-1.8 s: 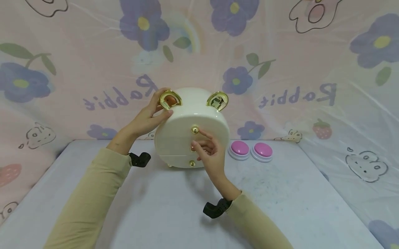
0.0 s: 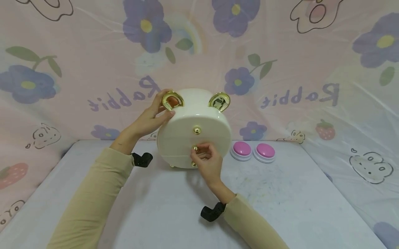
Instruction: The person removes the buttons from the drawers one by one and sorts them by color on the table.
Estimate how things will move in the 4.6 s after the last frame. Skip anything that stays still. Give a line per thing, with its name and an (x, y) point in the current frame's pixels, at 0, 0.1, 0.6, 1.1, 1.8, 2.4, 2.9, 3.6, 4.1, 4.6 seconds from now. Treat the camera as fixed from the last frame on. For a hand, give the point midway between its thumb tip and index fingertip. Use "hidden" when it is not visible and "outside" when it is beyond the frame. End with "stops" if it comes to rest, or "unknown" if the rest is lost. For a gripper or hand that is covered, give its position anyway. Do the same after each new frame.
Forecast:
cream rectangular drawer with gold knob: (191, 147) (191, 147) (191, 148) (194, 155) (196, 166) (196, 171) stops
right hand: (196, 150) (195, 150) (196, 154) (196, 165) (200, 183) (200, 190) (202, 184) (196, 159) (182, 155) (173, 158)

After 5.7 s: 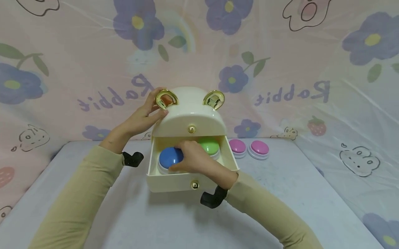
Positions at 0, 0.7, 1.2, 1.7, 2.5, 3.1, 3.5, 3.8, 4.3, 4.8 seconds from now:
blue button with white base: (171, 160) (175, 156) (188, 150) (209, 146) (240, 144) (250, 150) (246, 158) (244, 162) (242, 164) (242, 166)
right hand: (171, 161) (175, 155) (189, 148) (211, 144) (244, 140) (252, 147) (248, 156) (246, 161) (243, 163) (243, 166)

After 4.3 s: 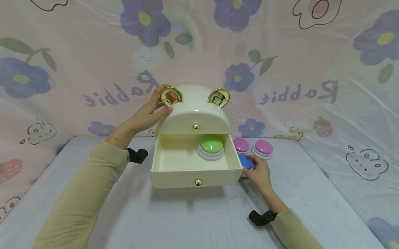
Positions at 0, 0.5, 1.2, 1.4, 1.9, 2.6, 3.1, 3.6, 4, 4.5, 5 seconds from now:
blue button with white base: (246, 163) (246, 165) (245, 173) stops
green button with white base: (211, 147) (211, 147) (211, 147) (211, 147) (211, 147) (210, 147) (207, 148) (201, 156) (200, 157) (203, 152) (214, 146)
right hand: (246, 162) (246, 165) (248, 143) (246, 136) (228, 137) (208, 146) (206, 145) (204, 157) (202, 158) (206, 151) (216, 145)

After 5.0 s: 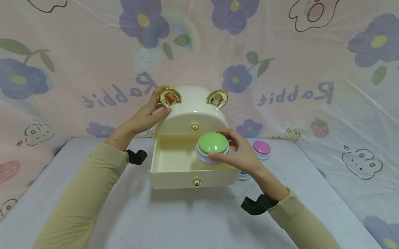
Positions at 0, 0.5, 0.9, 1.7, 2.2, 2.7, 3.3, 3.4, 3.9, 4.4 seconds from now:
green button with white base: (213, 146) (225, 147) (235, 147) (257, 157) (256, 169) (252, 183) (251, 193) stops
right hand: (214, 145) (227, 145) (238, 145) (262, 154) (258, 166) (254, 181) (251, 190) (251, 191) (251, 188) (254, 170)

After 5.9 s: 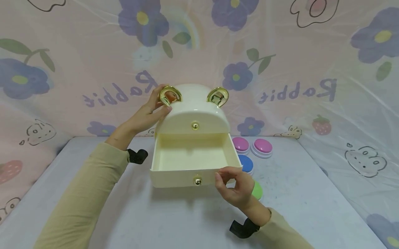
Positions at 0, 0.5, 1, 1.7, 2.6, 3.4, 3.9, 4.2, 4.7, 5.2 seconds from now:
cream rectangular drawer with gold knob: (196, 165) (196, 165) (196, 165) (196, 160) (192, 144) stops
right hand: (222, 176) (206, 185) (199, 186) (200, 177) (195, 150) (194, 145) (196, 149) (196, 154) (193, 158) (192, 160)

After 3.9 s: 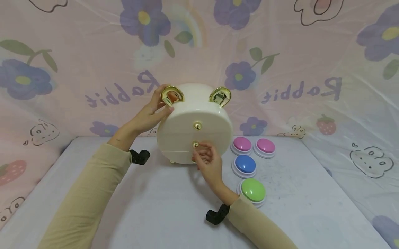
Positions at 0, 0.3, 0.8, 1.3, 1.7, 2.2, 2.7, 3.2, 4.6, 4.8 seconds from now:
cream curved drawer with gold knob: (190, 158) (190, 158) (190, 158) (191, 158) (191, 158) (192, 160) (194, 167) (195, 171) (193, 175) (193, 175)
right hand: (198, 150) (198, 154) (195, 158) (194, 160) (194, 161) (194, 166) (197, 179) (198, 187) (195, 169) (194, 168)

